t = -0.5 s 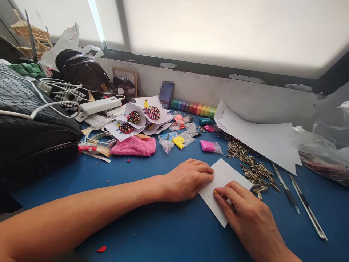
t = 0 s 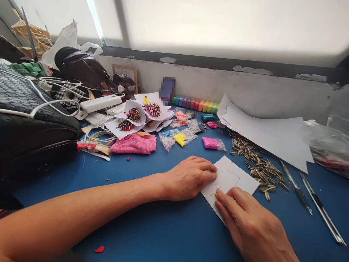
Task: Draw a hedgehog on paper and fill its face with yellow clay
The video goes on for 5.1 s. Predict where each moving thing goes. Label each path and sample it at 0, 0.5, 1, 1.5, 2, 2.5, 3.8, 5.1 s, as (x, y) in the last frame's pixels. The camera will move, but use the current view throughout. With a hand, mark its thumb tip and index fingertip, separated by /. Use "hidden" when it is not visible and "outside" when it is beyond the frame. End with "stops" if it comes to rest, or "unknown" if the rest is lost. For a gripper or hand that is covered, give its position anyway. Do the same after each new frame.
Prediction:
piece of yellow clay: (216, 194) (217, 193) (219, 188) (220, 189) (221, 193) (219, 192) (222, 195) (219, 192)
small yellow clay ball: hidden hidden hidden hidden hidden (225, 186) hidden (213, 176)
left hand: (207, 180)/(218, 181) (207, 181)/(217, 182) (209, 182)/(217, 182) (210, 187)/(219, 183) (208, 188)/(218, 183) (207, 189)/(219, 181) (222, 193)/(217, 194) (213, 179)/(215, 180)
right hand: (219, 201)/(215, 198) (218, 204)/(215, 206) (228, 204)/(216, 193) (234, 199)/(220, 187) (229, 200)/(230, 202) (234, 191)/(224, 184) (222, 200)/(221, 196) (227, 190)/(225, 193)

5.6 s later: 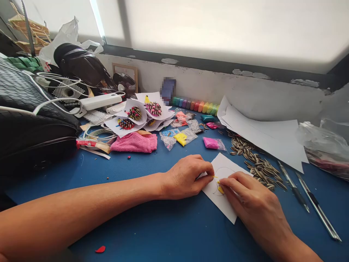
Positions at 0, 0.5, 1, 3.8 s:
left hand: (211, 179)/(213, 181) (211, 179)/(214, 182) (212, 180)/(213, 183) (211, 182)/(209, 187)
right hand: (225, 185)/(221, 186) (240, 195)/(217, 187) (242, 206)/(221, 197) (234, 208)/(218, 186)

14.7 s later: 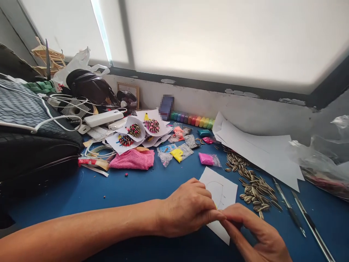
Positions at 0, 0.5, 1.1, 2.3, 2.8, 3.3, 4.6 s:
small plastic bag of yellow clay: (181, 154) (184, 153) (185, 149) (217, 195) (213, 197) (211, 201) (210, 202)
small yellow clay ball: hidden (231, 219) (237, 209) (245, 202) (241, 208) (244, 210) (238, 219)
left hand: (222, 216)/(208, 217) (186, 160)/(184, 148) (183, 156)/(189, 144) (215, 199)/(235, 189) (226, 211)/(232, 186) (223, 215)/(224, 195) (216, 210)/(222, 200)
right hand: (219, 220)/(216, 220) (233, 213)/(230, 228) (236, 206)/(240, 216) (248, 202)/(239, 200) (243, 207)/(236, 212) (245, 211)/(237, 216) (237, 218)/(229, 222)

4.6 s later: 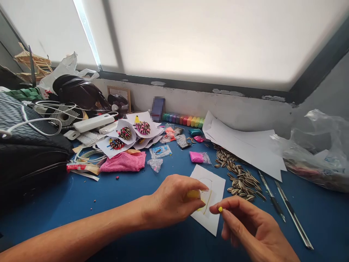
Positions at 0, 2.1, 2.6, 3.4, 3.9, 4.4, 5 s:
white paper with hedgehog drawing: (207, 196) (207, 196) (207, 196) (207, 196) (204, 197) (207, 201) (212, 207)
small plastic bag of yellow clay: (196, 196) (193, 199) (191, 212) (176, 181) (168, 176) stops
small yellow clay ball: (220, 210) (211, 218) (211, 214) hidden hidden hidden hidden
left hand: (203, 203)/(209, 194) (216, 205)/(208, 199) (216, 219)/(211, 211) (183, 176)/(187, 176) (195, 202)/(199, 190) (200, 219)/(209, 184) (206, 235)/(212, 185)
right hand: (218, 208)/(213, 214) (214, 225)/(201, 205) (215, 220)/(208, 214) (223, 204)/(214, 194) (230, 210)/(214, 196) (226, 211)/(214, 199) (229, 213)/(217, 203)

